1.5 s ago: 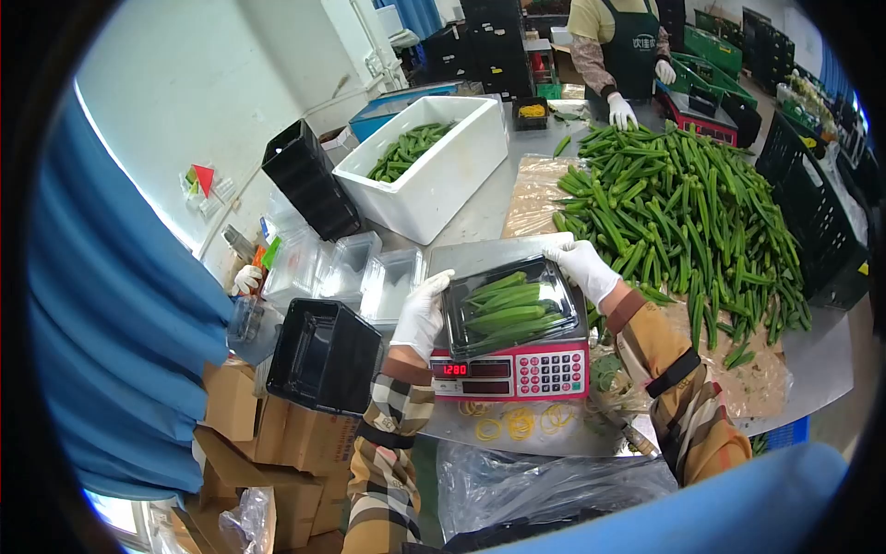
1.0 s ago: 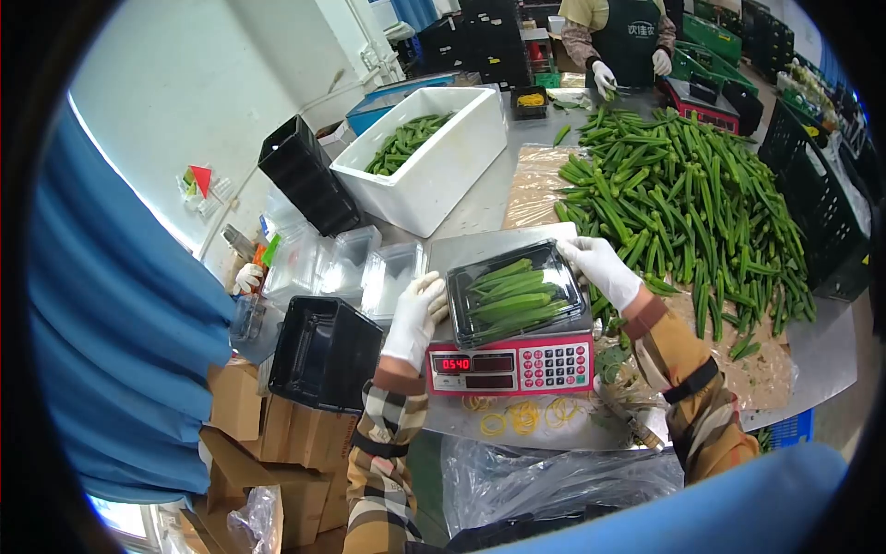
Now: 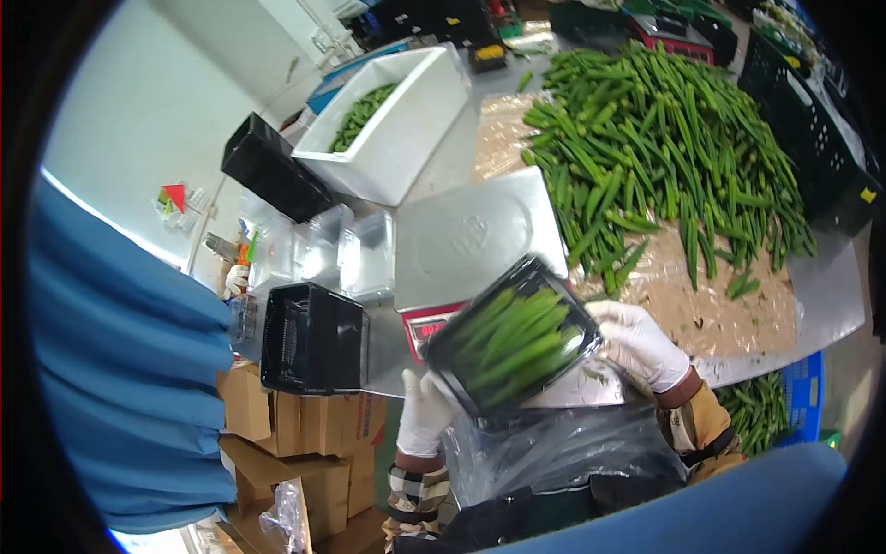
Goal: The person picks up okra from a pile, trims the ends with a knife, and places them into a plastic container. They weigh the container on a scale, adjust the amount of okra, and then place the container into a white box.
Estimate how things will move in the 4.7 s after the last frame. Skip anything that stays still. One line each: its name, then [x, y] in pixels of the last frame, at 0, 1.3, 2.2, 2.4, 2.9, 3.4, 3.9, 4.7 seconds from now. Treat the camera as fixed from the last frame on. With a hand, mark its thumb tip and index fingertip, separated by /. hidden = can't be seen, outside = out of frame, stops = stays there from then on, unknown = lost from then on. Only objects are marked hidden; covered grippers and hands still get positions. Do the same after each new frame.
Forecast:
lidded black tray of okra: [512, 343] [499, 392] [529, 402] [570, 425] [557, 441] [520, 372] [519, 358] [477, 136]
yellow rubber band: hidden hidden hidden hidden [630, 394] [547, 387] [543, 367] hidden
left hand: [401, 372]/[456, 354] [488, 431]/[499, 421] [521, 427]/[545, 399] [561, 424]/[567, 387] [552, 432]/[547, 404] [526, 397]/[509, 378] [511, 376]/[504, 368] [465, 136]/[446, 143]
right hand: [596, 329]/[576, 312] [616, 324]/[621, 318] [597, 381]/[589, 372] [639, 322]/[621, 335] [685, 429]/[673, 419] [664, 382]/[658, 365] [622, 405]/[617, 382] [648, 386]/[646, 364]

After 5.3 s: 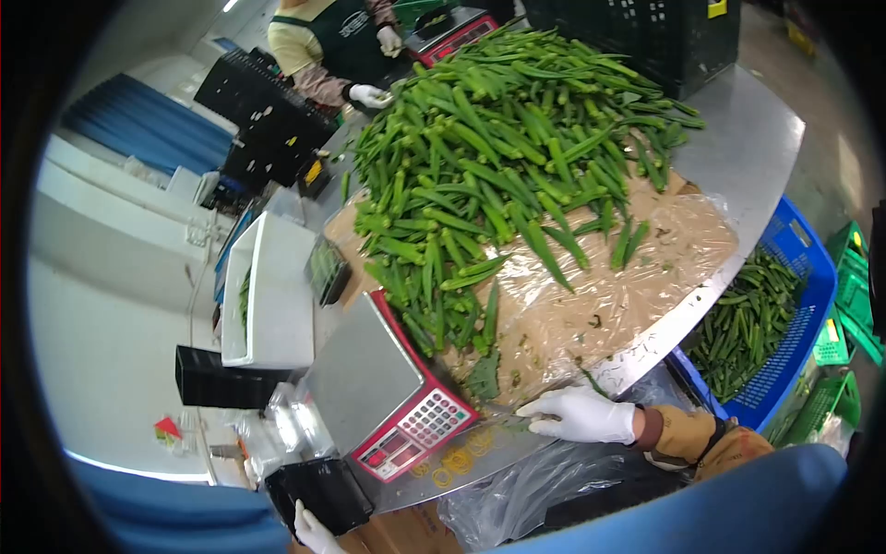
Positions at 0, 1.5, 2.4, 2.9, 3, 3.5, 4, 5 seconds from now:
open black plastic tray: [318, 496] [344, 407] stops
handful of okra: hidden [512, 159] [522, 285] [530, 319] [530, 319] [530, 319] [530, 319] hidden
bunch of okra pods: hidden hidden hidden hidden hidden hidden [506, 440] [525, 445]
left hand: [304, 506]/[296, 499] [499, 157]/[467, 142] [540, 316]/[507, 282] [514, 413]/[498, 395] [528, 424]/[514, 409] [534, 434]/[537, 421] [487, 428]/[509, 404] [537, 430]/[534, 408]
right hand: [535, 429]/[525, 412] [515, 144]/[532, 99] [548, 304]/[516, 274] [551, 294]/[542, 271] [550, 293]/[544, 274] [604, 328]/[586, 338] [564, 321]/[556, 294] [623, 307]/[618, 294]

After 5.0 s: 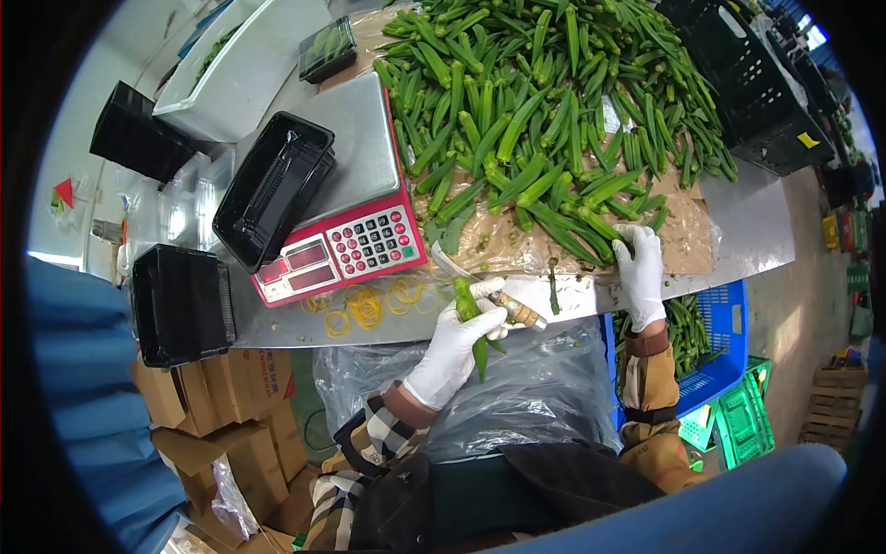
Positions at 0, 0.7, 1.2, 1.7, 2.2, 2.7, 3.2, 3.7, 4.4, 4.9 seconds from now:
bunch of okra pods: [473, 321] [488, 328] [495, 328] [525, 327] [496, 326] [492, 328] [484, 319] [489, 324] [481, 325] [477, 325]
okra pod: [598, 224] [592, 236] [606, 242] [551, 322] hidden hidden hidden hidden hidden hidden
large okra pod: hidden hidden hidden hidden hidden hidden hidden [600, 197] [546, 266] [522, 281]
left hand: [500, 309]/[500, 284] [507, 314]/[515, 294] [515, 322]/[521, 304] [533, 335]/[531, 312] [519, 329]/[520, 305] [510, 320]/[517, 304] [500, 306]/[499, 288] [508, 325]/[507, 303] [500, 321]/[504, 293] [490, 315]/[497, 286]
right hand: [619, 244]/[622, 229] [612, 252]/[618, 239] [622, 268]/[617, 255] [557, 329]/[550, 308] [653, 238]/[665, 232] [666, 241]/[663, 233] [561, 277]/[558, 263] [613, 207]/[611, 169] [561, 299]/[559, 258] [534, 313]/[537, 275]

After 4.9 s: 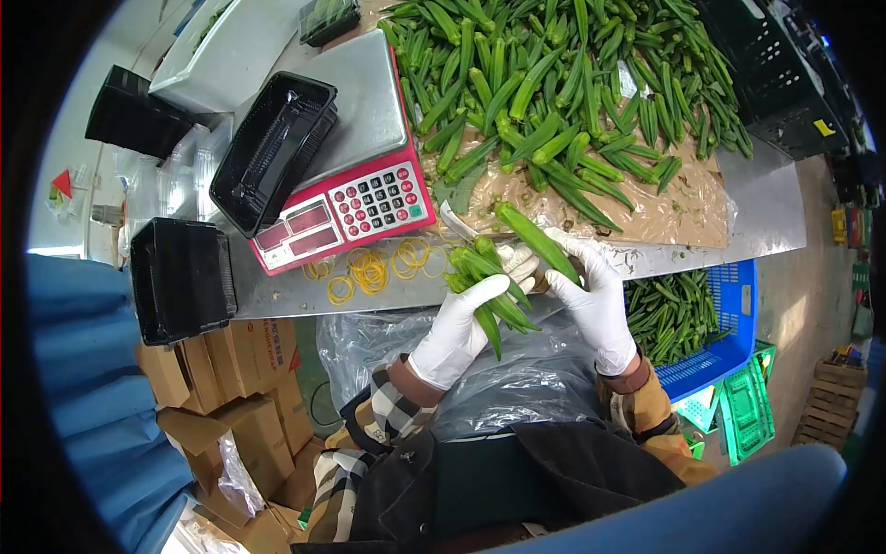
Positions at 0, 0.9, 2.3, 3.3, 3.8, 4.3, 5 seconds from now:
bunch of okra pods: [489, 288] [486, 284] [497, 296] [505, 296] [498, 293] [500, 293] [507, 292]
large okra pod: [537, 242] [502, 266] [519, 285] hidden hidden hidden hidden
long okra pod: hidden [546, 158] [571, 269] [531, 294] [521, 291] hidden hidden
pale okra pod: hidden hidden [582, 164] [585, 161] [584, 165] [774, 251] hidden
left hand: [504, 277]/[511, 248] [494, 280]/[506, 249] [502, 294]/[532, 262] [502, 292]/[536, 271] [496, 292]/[522, 265] [497, 286]/[522, 262] [502, 280]/[532, 254]
right hand: [550, 277]/[553, 236] [549, 165]/[547, 138] [595, 223]/[567, 205] [575, 181]/[606, 144] [577, 207]/[575, 184] [748, 233]/[747, 215] [688, 209]/[678, 197]

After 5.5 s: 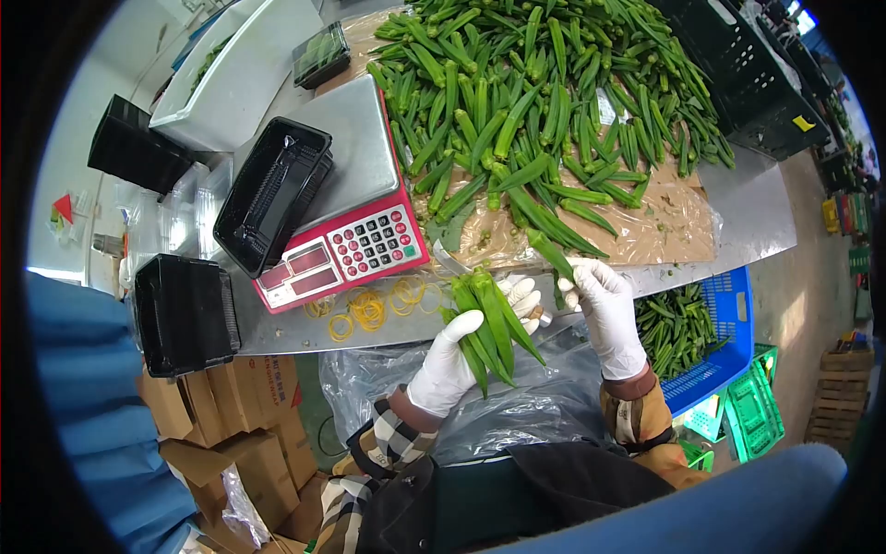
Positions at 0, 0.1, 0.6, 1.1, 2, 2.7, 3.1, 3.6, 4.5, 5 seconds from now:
bunch of okra pods: [487, 324] [487, 323] [474, 316] [473, 312] [447, 302] [443, 297] [446, 291] [213, 192] [270, 187] [270, 187]
long okra pod: hidden hidden [504, 190] [547, 221] [495, 251] [449, 289] hidden hidden hidden hidden
okra pod: hidden hidden hidden hidden hidden hidden hidden hidden [407, 245] [246, 85]
left hand: [478, 313]/[511, 277] [476, 312]/[510, 279] [456, 304]/[495, 286] [451, 301]/[487, 279] [421, 289]/[456, 263] [441, 297]/[451, 264] [460, 306]/[459, 270] [240, 188]/[204, 155] [439, 257]/[445, 237] [255, 96]/[251, 99]
right hand: [577, 270]/[563, 262] [566, 278]/[553, 269] [517, 181]/[517, 168] [559, 238]/[553, 226] [524, 261]/[523, 237] [470, 347]/[464, 299] [479, 333]/[468, 287] [512, 302]/[504, 283] [498, 299]/[490, 273] [577, 257]/[574, 230]

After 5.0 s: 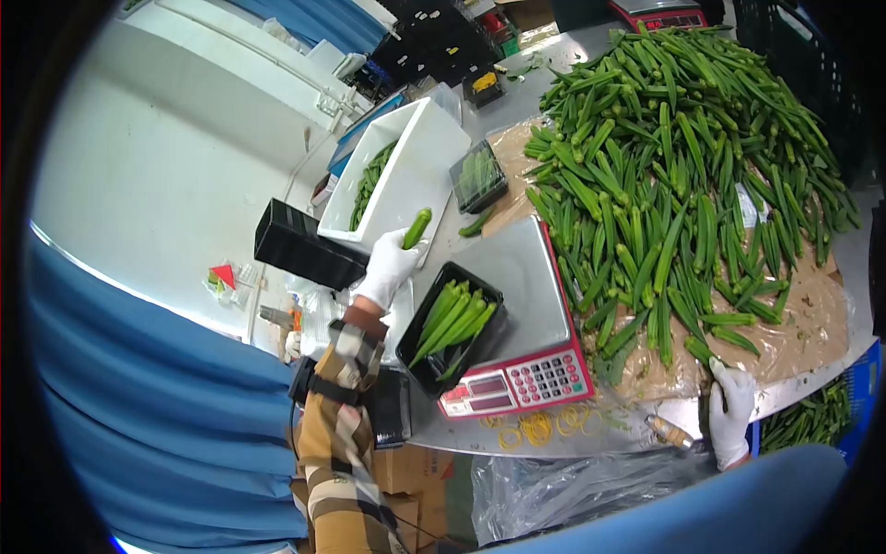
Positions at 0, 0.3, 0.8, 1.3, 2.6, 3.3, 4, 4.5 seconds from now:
okra pod: [415, 230] [466, 209] [432, 196] [468, 337] hidden hidden hidden hidden
small okra pod: [476, 223] [484, 217] [448, 199] hidden hidden hidden hidden hidden
okra pod: [703, 355] [703, 355] [703, 355] [706, 355] [686, 387] [693, 372] hidden hidden
curved okra pod: hidden hidden hidden [735, 338] [735, 338] [735, 338] [735, 338] [760, 363]
left hand: [426, 242]/[423, 242] [478, 221]/[477, 217] [446, 214]/[451, 205] [431, 344]/[427, 314] [622, 424]/[629, 415] [625, 437]/[631, 428] [626, 448]/[633, 439] [646, 442]/[653, 433]
right hand: [719, 386]/[717, 364] [717, 385]/[713, 365] [713, 393]/[708, 379] [714, 384]/[710, 364] [685, 404]/[687, 407] [679, 383]/[680, 401] [774, 331]/[784, 312] [789, 372]/[777, 387]

